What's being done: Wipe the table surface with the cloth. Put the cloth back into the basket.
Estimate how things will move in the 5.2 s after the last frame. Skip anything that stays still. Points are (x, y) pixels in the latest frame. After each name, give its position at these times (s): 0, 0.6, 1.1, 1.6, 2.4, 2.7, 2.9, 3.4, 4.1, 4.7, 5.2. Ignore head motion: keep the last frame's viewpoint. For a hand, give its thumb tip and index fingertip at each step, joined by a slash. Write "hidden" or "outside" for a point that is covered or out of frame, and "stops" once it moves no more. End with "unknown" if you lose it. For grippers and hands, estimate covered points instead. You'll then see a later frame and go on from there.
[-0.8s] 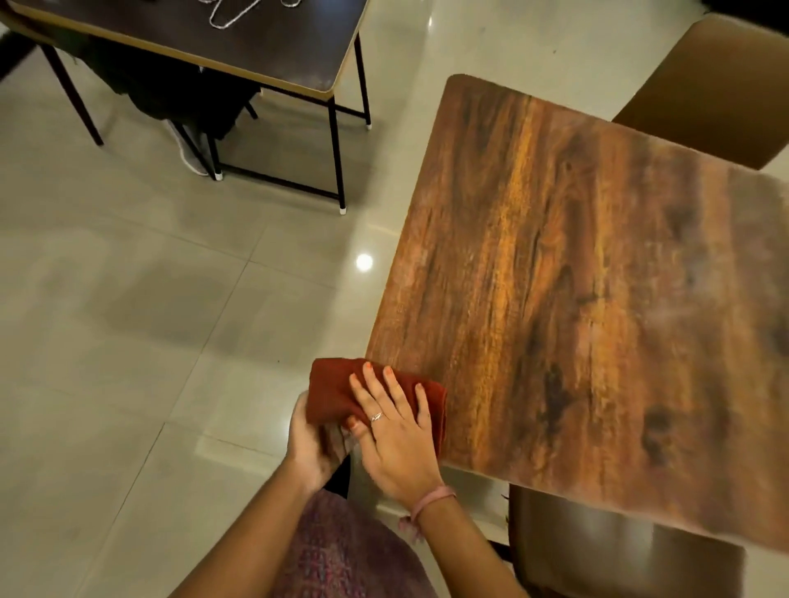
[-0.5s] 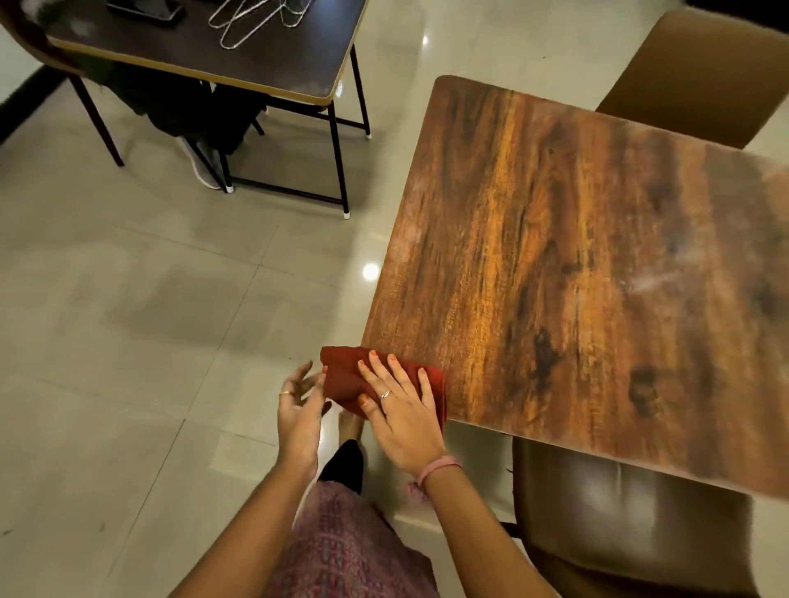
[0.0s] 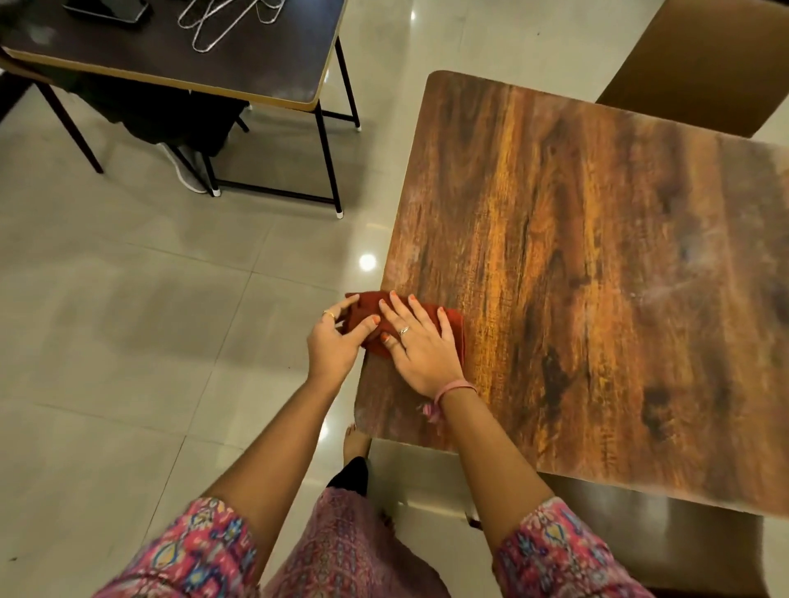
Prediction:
folded red cloth: (404, 328) (430, 188) (422, 204) (386, 427) (371, 423) (363, 445) (356, 480) outside outside outside outside
left hand: (375, 318)/(357, 297) (405, 174)/(389, 166) (359, 270)/(366, 279) (336, 417)/(356, 418) (314, 450)/(344, 462) (312, 472)/(322, 478) (348, 481)/(358, 504) outside outside outside outside
right hand: (386, 334)/(382, 300) (413, 186)/(412, 165) (405, 204)/(410, 183) (362, 454)/(363, 406) (345, 455)/(364, 397) (346, 455)/(353, 397) (356, 498)/(365, 450) outside outside outside outside

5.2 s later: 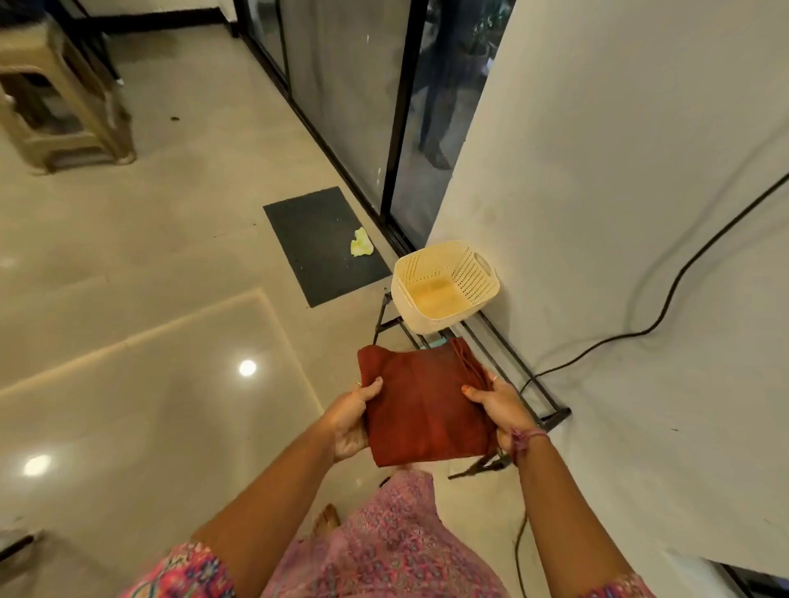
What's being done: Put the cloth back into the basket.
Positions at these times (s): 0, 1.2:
folded red cloth: (425, 403) (433, 288)
left hand: (386, 383)/(395, 385) (430, 307)/(410, 285)
right hand: (460, 389)/(466, 366) (459, 287)/(460, 277)

